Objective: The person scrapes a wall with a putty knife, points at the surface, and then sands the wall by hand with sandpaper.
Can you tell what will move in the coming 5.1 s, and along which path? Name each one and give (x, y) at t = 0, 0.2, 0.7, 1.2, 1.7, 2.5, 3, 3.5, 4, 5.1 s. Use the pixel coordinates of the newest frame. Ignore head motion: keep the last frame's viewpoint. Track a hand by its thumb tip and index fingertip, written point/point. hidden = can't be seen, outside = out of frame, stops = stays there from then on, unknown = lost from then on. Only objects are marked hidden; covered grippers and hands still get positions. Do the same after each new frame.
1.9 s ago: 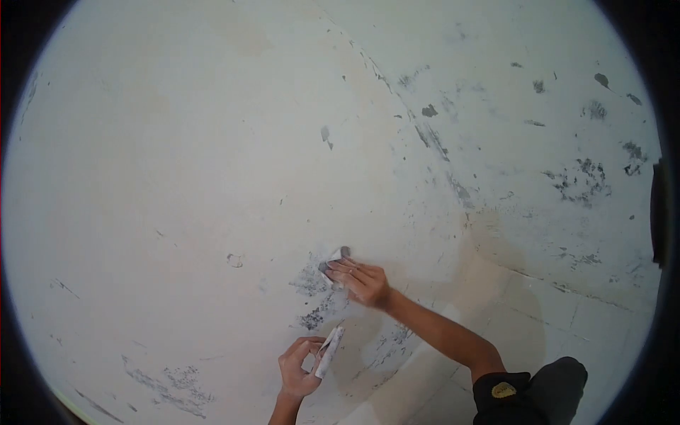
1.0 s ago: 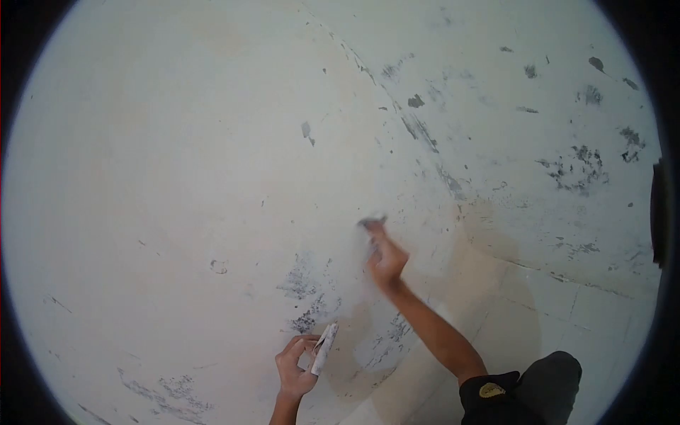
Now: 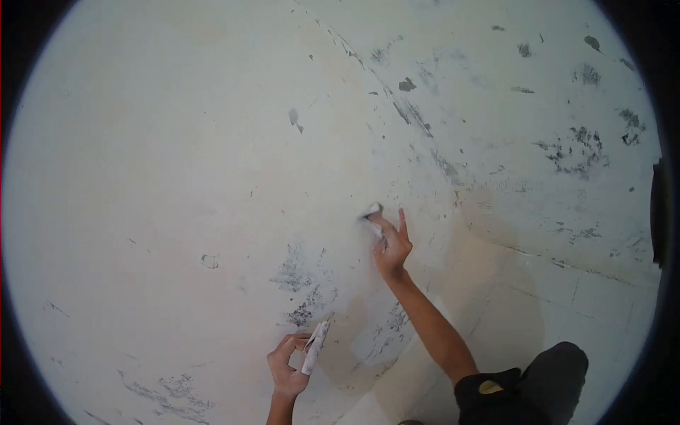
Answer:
worn dusty sandpaper piece: (371, 214) (331, 265) (396, 199) (337, 257) (353, 246) (362, 224) (367, 213) (325, 346) (330, 350) (343, 343)
folded white-backed sandpaper sheet: (316, 347) (315, 346) (316, 345) (307, 339) (295, 347) (295, 350) (305, 354) (326, 374) (332, 374) (340, 366)
left hand: (312, 346)/(309, 348) (311, 345)/(309, 347) (314, 345)/(309, 348) (308, 340)/(303, 341) (291, 346)/(288, 346) (293, 348)/(291, 349) (307, 353)/(301, 358) (325, 371)/(318, 368) (330, 369)/(318, 370) (341, 363)/(329, 363)
right hand: (371, 242)/(361, 232) (354, 265)/(340, 258) (390, 221)/(382, 211) (354, 272)/(341, 265) (374, 248)/(365, 244) (377, 238)/(368, 235) (379, 233)/(368, 227) (336, 345)/(329, 334) (370, 248)/(361, 218) (347, 245)/(345, 206)

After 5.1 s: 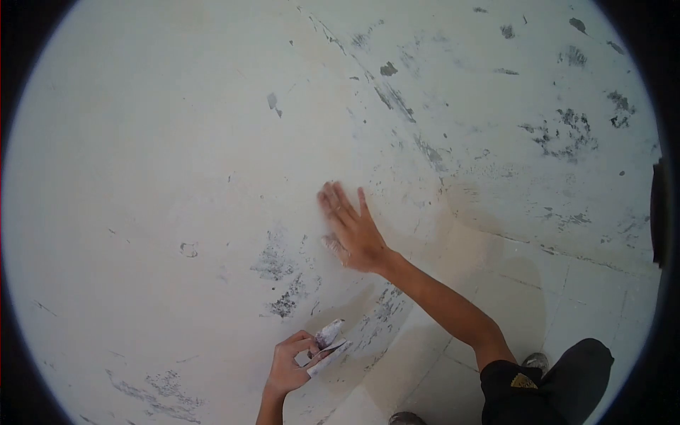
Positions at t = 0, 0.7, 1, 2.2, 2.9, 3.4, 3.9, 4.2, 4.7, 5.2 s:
worn dusty sandpaper piece: (328, 333) (329, 332) (328, 333) (322, 336) (326, 323) (323, 300) (352, 331) (339, 333) hidden hidden
folded white-backed sandpaper sheet: (326, 357) (327, 356) (327, 358) (323, 360) (329, 347) (343, 331) (358, 348) (340, 352) (315, 345) (309, 354)
left hand: (327, 354)/(315, 354) (329, 353)/(318, 352) (326, 355)/(315, 354) (321, 358)/(311, 358) (327, 345)/(317, 346) (337, 330)/(330, 334) (353, 356)/(347, 350) (338, 358)/(329, 356) (314, 355)/(306, 354) (307, 363)/(302, 355)
right hand: (329, 231)/(326, 190) (317, 226)/(315, 179) (327, 216)/(316, 176) (345, 189)/(346, 151) (272, 279)/(269, 272) (350, 236)/(349, 241) (234, 236)/(203, 191) (217, 263)/(191, 215) (207, 292)/(173, 252) (213, 327)/(177, 298)

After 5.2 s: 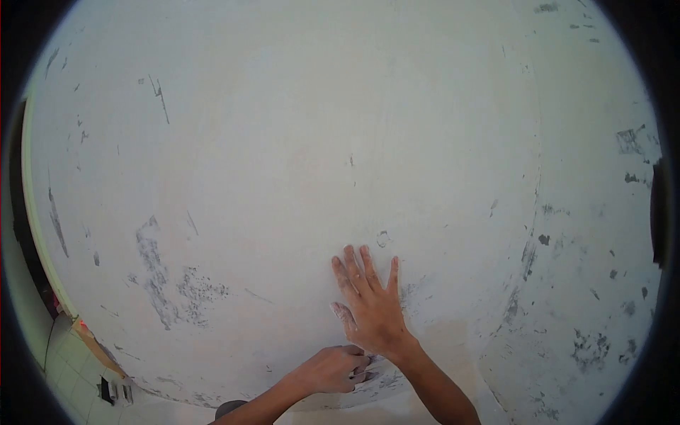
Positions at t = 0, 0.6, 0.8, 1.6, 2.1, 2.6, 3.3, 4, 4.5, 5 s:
worn dusty sandpaper piece: hidden (364, 319) (372, 322) (464, 281) (492, 286) (517, 298) (479, 365) (470, 365) (481, 361) (434, 386)
folded white-backed sandpaper sheet: (367, 373) (359, 349) (361, 353) (373, 352) (387, 365) (395, 368) (428, 369) (476, 411) (475, 411) (444, 356)
left hand: (359, 378)/(359, 370) (361, 350)/(353, 351) (365, 355)/(359, 354) (367, 353)/(362, 348) (377, 373)/(377, 360) (391, 369)/(386, 361) (418, 367)/(421, 362) (470, 407)/(475, 399) (457, 412)/(465, 402) (441, 353)/(437, 347)
right hand: (338, 302)/(339, 259) (410, 311)/(385, 304) (387, 327)/(371, 318) (465, 271)/(460, 273) (487, 274)/(481, 278) (505, 295)/(506, 296) (473, 364)/(474, 366) (467, 365)/(466, 366) (478, 361)/(479, 360) (440, 379)/(442, 377)

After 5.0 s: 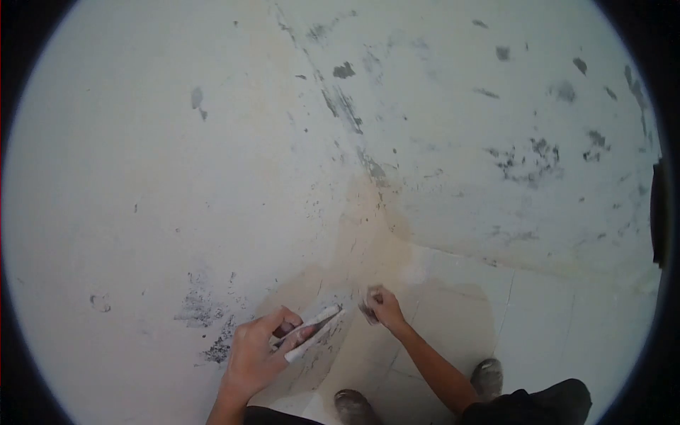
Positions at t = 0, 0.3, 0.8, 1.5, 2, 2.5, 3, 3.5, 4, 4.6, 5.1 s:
worn dusty sandpaper piece: (369, 306) (389, 332) (420, 369) stops
folded white-backed sandpaper sheet: (313, 330) (316, 325) (328, 356) (354, 259) (357, 256) (346, 232) (319, 234) (341, 239) (352, 228) (351, 230) (324, 245)
left hand: (306, 331)/(295, 328) (309, 324)/(300, 320) (320, 344)/(309, 351) (271, 334)/(253, 327) (277, 317)/(264, 316) (280, 313)/(262, 318) (278, 313)/(260, 320) (280, 311)/(260, 323) (273, 315)/(257, 324) stops
right hand: (367, 297)/(367, 291) (358, 326)/(351, 317) (333, 362)/(336, 353) (352, 267)/(355, 257) (351, 263)/(350, 253) (339, 249)/(340, 235) (329, 248)/(325, 235) (344, 251)/(340, 241) (354, 243)/(350, 232) (348, 245)/(344, 237) (335, 254)/(329, 246)

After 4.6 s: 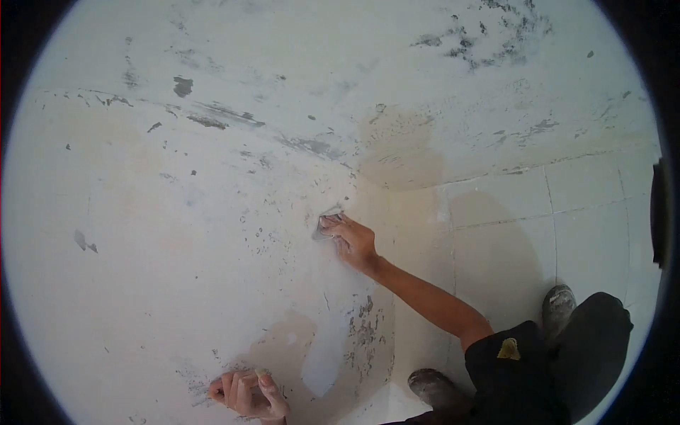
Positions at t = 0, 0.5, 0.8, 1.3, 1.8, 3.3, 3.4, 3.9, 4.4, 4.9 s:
folded white-backed sandpaper sheet: (327, 225) (301, 263) (294, 239) (323, 224) (346, 211) (347, 206) (344, 214) (351, 208) (333, 216) (358, 206)
right hand: (333, 242)/(323, 238) (318, 265)/(307, 260) (318, 245)/(306, 238) (339, 237)/(330, 231) (350, 227)/(344, 216) (354, 224)/(347, 218) (353, 229)/(345, 224) (356, 221)/(347, 219) (350, 223)/(342, 216) (361, 217)/(357, 210)

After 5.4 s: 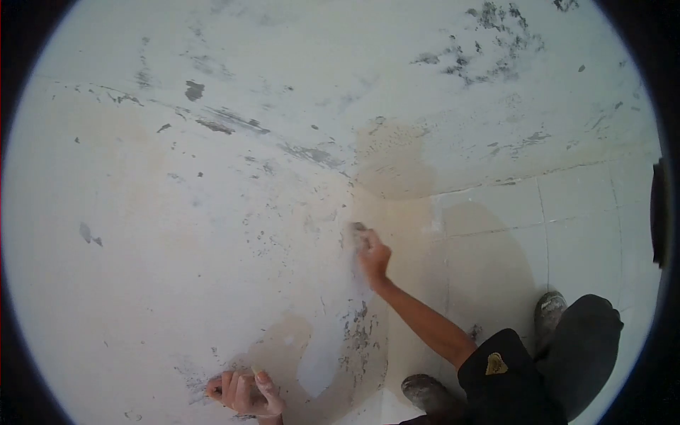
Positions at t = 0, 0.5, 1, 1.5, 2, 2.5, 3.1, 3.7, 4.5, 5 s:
folded white-backed sandpaper sheet: (359, 232) (326, 229) (347, 223) (367, 220) (344, 240) (335, 249) (364, 241) (354, 241) (361, 244) (366, 245)
left hand: (256, 372)/(258, 390) (257, 370)/(258, 387) (258, 367)/(258, 384) (309, 351)/(301, 347) (308, 351)/(299, 348) (303, 349)/(294, 348) (300, 352)/(291, 350) stops
right hand: (362, 242)/(358, 232) (344, 244)/(337, 232) (357, 240)/(350, 227) (366, 235)/(363, 222) (353, 256)/(350, 242) (352, 259)/(348, 246) (362, 251)/(366, 241) (359, 253)/(360, 240) (362, 254)/(363, 243) (365, 257)/(363, 244)

